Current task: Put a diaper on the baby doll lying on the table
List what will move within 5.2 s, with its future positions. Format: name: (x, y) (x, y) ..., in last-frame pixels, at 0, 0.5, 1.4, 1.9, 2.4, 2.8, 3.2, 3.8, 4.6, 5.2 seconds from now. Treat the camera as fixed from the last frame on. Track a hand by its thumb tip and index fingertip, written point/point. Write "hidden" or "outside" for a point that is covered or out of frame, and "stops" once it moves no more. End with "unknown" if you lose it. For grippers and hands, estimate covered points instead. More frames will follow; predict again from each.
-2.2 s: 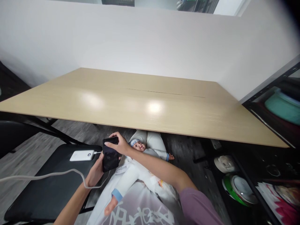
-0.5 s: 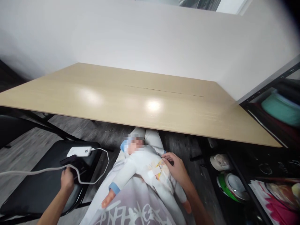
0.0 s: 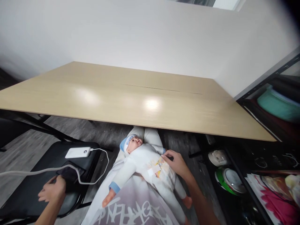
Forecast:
baby doll in white clothes: (147, 162) (147, 162) (145, 160) (138, 150) (137, 157) (138, 158) (138, 162) (158, 128) (153, 90) (154, 83)
white disposable diaper: (160, 169) (158, 170) (170, 185) (161, 158) (154, 138) (153, 133) stops
right hand: (164, 155)/(163, 158) (155, 168)/(159, 173) (173, 190)/(178, 197) unknown

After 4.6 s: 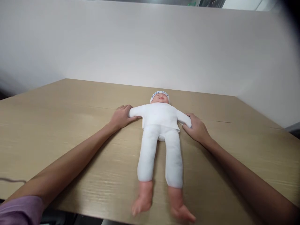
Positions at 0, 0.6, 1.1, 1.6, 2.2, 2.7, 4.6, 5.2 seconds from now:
baby doll in white clothes: (160, 120) (161, 107) (162, 111) (162, 111) (162, 111) (162, 111) (163, 105) (161, 112)
white disposable diaper: outside outside outside outside outside outside hidden (159, 143)
left hand: (141, 117)/(133, 111) (134, 110)/(131, 103) outside outside outside outside (181, 104)/(181, 97) (152, 150)/(162, 134)
right hand: (184, 124)/(184, 116) (185, 117)/(190, 108) outside outside outside outside/(174, 214) unknown

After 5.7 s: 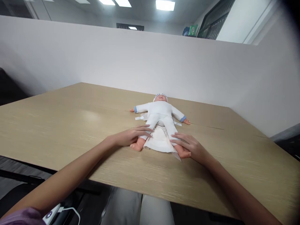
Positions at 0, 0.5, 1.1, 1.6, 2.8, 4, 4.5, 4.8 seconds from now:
white disposable diaper: (159, 137) (159, 137) (160, 117) (158, 128) (159, 129) (158, 132) (158, 127) (160, 130)
left hand: (142, 141)/(152, 138) (151, 145)/(153, 138) (157, 104)/(155, 106) (150, 111)/(149, 111) (162, 120)/(162, 113) (155, 112)/(151, 117) (153, 126)/(151, 129) (157, 143)/(151, 142)
right hand: (180, 145)/(171, 142) (169, 155)/(167, 138) (168, 107)/(166, 109) (178, 122)/(178, 124) (168, 121)/(168, 119) (153, 115)/(157, 120) (156, 130)/(158, 129) (165, 145)/(166, 146)

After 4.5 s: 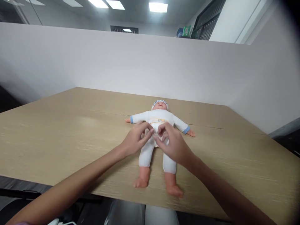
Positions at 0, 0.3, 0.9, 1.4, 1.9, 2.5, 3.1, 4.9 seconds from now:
baby doll in white clothes: (159, 122) (159, 122) (159, 122) (159, 122) (159, 122) (160, 122) outside outside
white disposable diaper: (158, 131) (160, 133) (159, 133) (159, 133) (159, 133) outside stops
left hand: (154, 131)/(151, 135) (158, 148)/(152, 148) (158, 145)/(153, 145) (157, 142)/(149, 136) (157, 138)/(156, 138) (145, 124)/(140, 115) outside outside
right hand: (157, 136)/(158, 134) (167, 150)/(168, 151) (162, 151)/(163, 148) (166, 143)/(171, 141) (167, 141)/(166, 141) (177, 126)/(183, 119) (213, 216)/(203, 194) outside

